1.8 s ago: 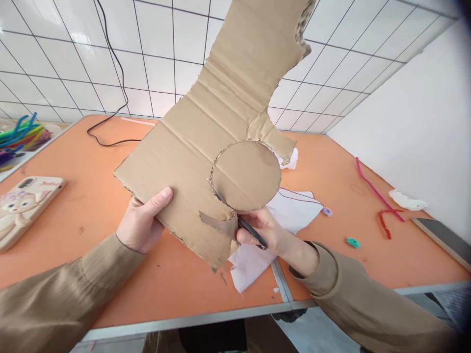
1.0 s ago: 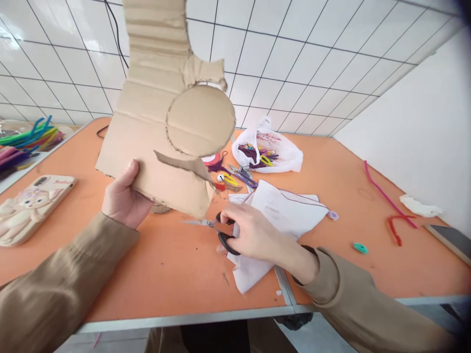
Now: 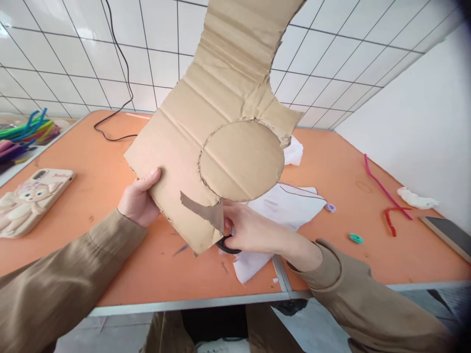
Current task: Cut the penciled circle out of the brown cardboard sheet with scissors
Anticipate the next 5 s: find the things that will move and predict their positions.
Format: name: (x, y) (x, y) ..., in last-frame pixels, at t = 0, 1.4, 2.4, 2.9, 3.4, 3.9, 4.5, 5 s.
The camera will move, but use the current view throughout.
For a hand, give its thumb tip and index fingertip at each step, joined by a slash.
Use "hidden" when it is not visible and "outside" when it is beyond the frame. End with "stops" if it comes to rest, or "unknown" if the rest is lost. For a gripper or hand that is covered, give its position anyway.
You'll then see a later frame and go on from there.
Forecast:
brown cardboard sheet: (221, 103) (240, 127) (246, 126) (246, 126) (226, 137) (209, 175) (182, 110) (175, 118)
black-handled scissors: (224, 242) hidden (213, 237) stops
left hand: (164, 167)/(167, 163) (171, 175)/(171, 158) (171, 177)/(171, 160) (172, 176)/(171, 160) (151, 158)/(166, 156) (163, 191)/(168, 191) (161, 165)/(162, 162) (160, 167)/(157, 165)
right hand: (225, 240)/(219, 231) (254, 201)/(236, 174) (255, 203)/(234, 176) (254, 203)/(234, 174) (248, 191)/(243, 171) (254, 200)/(242, 188) (258, 189)/(231, 193) (250, 204)/(238, 194)

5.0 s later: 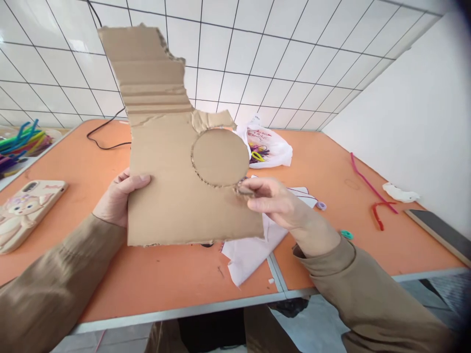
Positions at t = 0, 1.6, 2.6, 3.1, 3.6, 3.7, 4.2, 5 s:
brown cardboard sheet: (166, 127) (146, 111) (163, 120) (137, 103) (164, 127) (166, 128) (154, 111) (155, 110)
left hand: (153, 175)/(151, 172) (168, 182)/(164, 167) (181, 201)/(178, 191) (163, 184)/(160, 159) (174, 202)/(177, 186) (174, 200)/(176, 176) (173, 187)/(173, 172) (172, 191)/(164, 176)

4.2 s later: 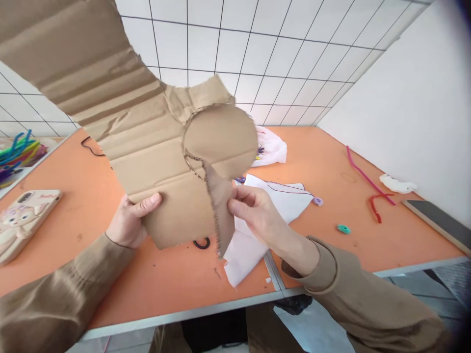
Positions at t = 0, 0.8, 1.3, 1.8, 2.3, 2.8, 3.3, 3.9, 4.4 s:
brown cardboard sheet: (140, 118) (141, 116) (146, 119) (136, 118) (144, 119) (206, 133) (199, 146) (202, 153) (200, 168)
left hand: (164, 192)/(165, 177) (163, 196)/(154, 181) (160, 198)/(151, 184) (156, 190)/(148, 181) (153, 178)/(151, 170) (193, 214)/(186, 172) (180, 206)/(176, 182) (179, 217)/(179, 197) (184, 212)/(178, 200)
right hand: (223, 204)/(221, 208) (226, 196)/(230, 196) (212, 197)/(213, 196) (216, 200)/(220, 205) (221, 204)/(216, 188) (225, 186)/(216, 172) (198, 245)/(180, 205) (193, 223)/(184, 187) (184, 206)/(161, 178)

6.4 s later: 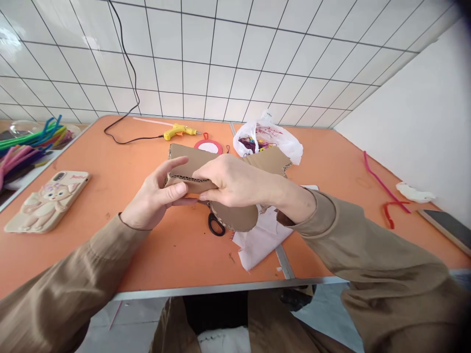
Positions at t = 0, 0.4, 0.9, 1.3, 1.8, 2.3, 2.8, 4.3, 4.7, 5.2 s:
brown cardboard sheet: (232, 162) (226, 152) (235, 147) (225, 130) (221, 124) (218, 111) (211, 104) (251, 98) (255, 90) (252, 87)
black-handled scissors: (213, 217) (213, 217) (213, 217) (213, 217) (214, 205) (216, 218) (218, 218) (242, 190) (258, 187) (255, 186)
left hand: (189, 181)/(188, 160) (198, 192)/(198, 173) (197, 184)/(196, 188) (172, 161)/(175, 161) (170, 159)/(172, 160) (164, 153)/(167, 153) (157, 154)/(163, 157) (194, 170)/(204, 167) (205, 183)/(206, 173) (205, 185)/(206, 171)
right hand: (200, 194)/(211, 196) (206, 196)/(216, 198) (205, 194)/(210, 194) (233, 222)/(238, 233) (220, 216)/(215, 210) (226, 223)/(224, 226) (217, 235)/(208, 219) (224, 198)/(217, 191) (237, 209)/(227, 192) (234, 210)/(230, 193)

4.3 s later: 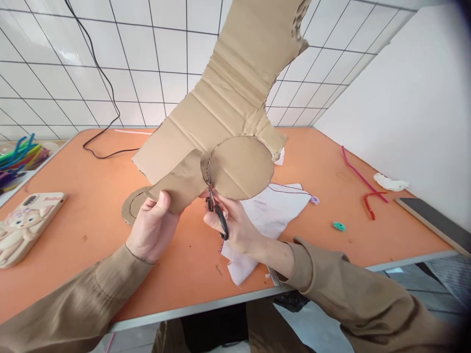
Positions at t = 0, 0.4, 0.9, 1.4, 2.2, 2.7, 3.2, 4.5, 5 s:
brown cardboard sheet: (217, 110) (220, 102) (217, 99) (218, 96) (226, 109) (218, 106) (212, 115) (206, 109) (200, 109)
black-handled scissors: (213, 203) (227, 200) (226, 198) (225, 198) (226, 201) (227, 200) (225, 198) (230, 195) (235, 192)
left hand: (168, 185)/(179, 180) (180, 197)/(183, 186) (180, 199)/(182, 183) (181, 201)/(181, 186) (178, 199)/(179, 189) (183, 201)/(184, 186) (179, 203)/(177, 187) (186, 203)/(180, 217) (198, 211)/(190, 223)
right hand: (201, 211)/(198, 202) (214, 222)/(208, 202) (213, 222)/(212, 203) (208, 223)/(219, 208) (212, 223)/(219, 210) (210, 222)/(220, 208) (209, 216)/(220, 208) (215, 212)/(228, 211) (221, 211)/(227, 210)

